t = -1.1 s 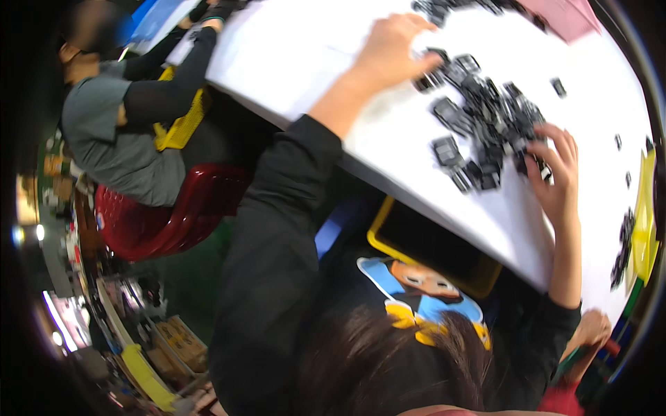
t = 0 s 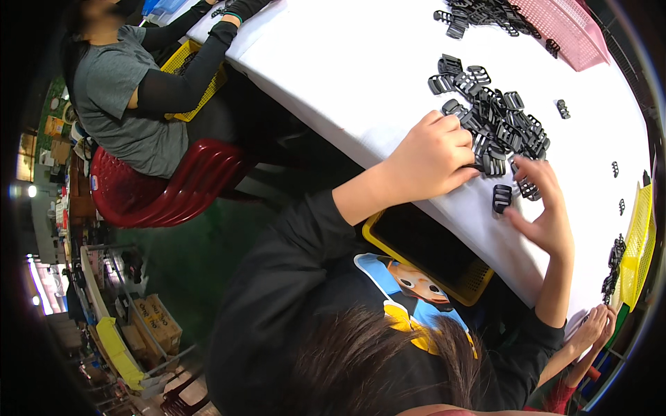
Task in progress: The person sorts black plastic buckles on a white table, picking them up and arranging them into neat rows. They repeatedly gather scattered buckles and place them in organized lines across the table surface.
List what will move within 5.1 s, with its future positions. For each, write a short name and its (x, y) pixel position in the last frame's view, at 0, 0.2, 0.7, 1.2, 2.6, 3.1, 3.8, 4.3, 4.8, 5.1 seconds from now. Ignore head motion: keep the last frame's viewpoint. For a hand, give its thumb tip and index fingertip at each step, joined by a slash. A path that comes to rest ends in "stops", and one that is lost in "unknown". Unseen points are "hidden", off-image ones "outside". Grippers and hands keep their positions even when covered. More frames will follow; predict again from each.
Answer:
black plastic buckle: (530, 188) (530, 183) (521, 202) (519, 223) stops
black plastic buckle: hidden hidden (514, 174) (518, 179) (519, 194) stops
black plastic buckle: hidden hidden hidden (542, 188) (539, 205) (539, 179) (530, 191) (536, 207) stops
black plastic buckle: hidden hidden hidden hidden (539, 158) (539, 158) (539, 158) (534, 165) (539, 184) hidden
black plastic buckle: hidden hidden (476, 144) (473, 138) (443, 140) stops
black plastic buckle: hidden (473, 174) (462, 162) stops
black plastic buckle: hidden hidden hidden hidden hidden (431, 93) (444, 95) (447, 94) stops
black plastic buckle: hidden hidden hidden hidden hidden hidden hidden (493, 100) (495, 86) (476, 61)
black plastic buckle: hidden hidden hidden hidden hidden hidden hidden (539, 136) (539, 136) (536, 151)
left hand: (468, 184)/(463, 168) (468, 174)/(467, 159) (466, 147)/(473, 130) (457, 135)/(465, 130) (461, 122)/(469, 92) (437, 110)/(437, 88) (442, 115)/(439, 99) (477, 105)/(491, 92) (480, 68)/(471, 65) (456, 40)/(448, 45)
right hand: (513, 203)/(514, 159) (519, 184)/(525, 153) (513, 204)/(522, 182) (521, 175)/(530, 177) (537, 203)/(541, 181) (546, 187)/(547, 182) (522, 189)/(532, 180) (532, 169)/(536, 159) (540, 170)/(544, 169) (505, 136)/(516, 126)

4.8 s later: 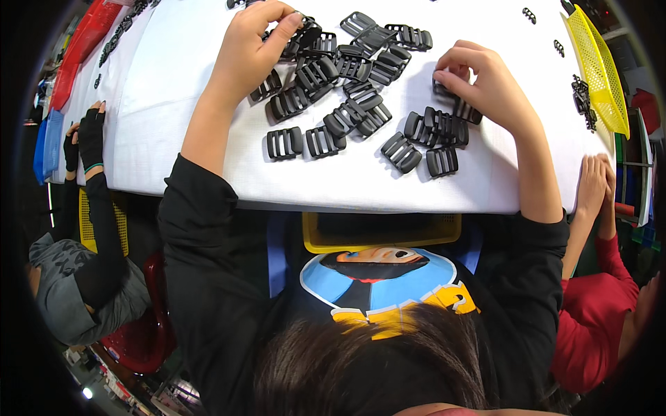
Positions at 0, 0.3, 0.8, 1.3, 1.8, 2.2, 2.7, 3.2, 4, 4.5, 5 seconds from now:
black plastic buckle: (299, 36) (258, 30) (251, 88) (227, 109) (247, 115) (260, 123) (260, 123) (260, 123) (260, 123) hidden hidden
black plastic buckle: (413, 38) (420, 56) (430, 89) (424, 101) stops
black plastic buckle: hidden hidden (373, 38) (373, 38) (372, 44) (379, 52) (387, 36) (388, 28) (419, 39) (450, 62) (416, 41)
left hand: (294, 20)/(286, 23) (250, 15)/(251, 24) (273, 54)/(270, 72) (231, 73)/(232, 85) (260, 103)/(251, 95) (276, 78)/(264, 62) (269, 66)/(255, 60) (308, 90)/(305, 76) (291, 74)/(280, 71) (395, 64)/(363, 41) (376, 47)/(369, 29)
right hand: (440, 72)/(444, 67) (370, 68)/(377, 46) (428, 95)/(428, 80) (384, 62)/(383, 50) (374, 52)/(369, 40) (372, 65)/(368, 47) (378, 48)/(369, 27) (372, 32)/(366, 16) (407, 31)/(407, 26) (454, 66)/(450, 49) (414, 40)/(424, 42)

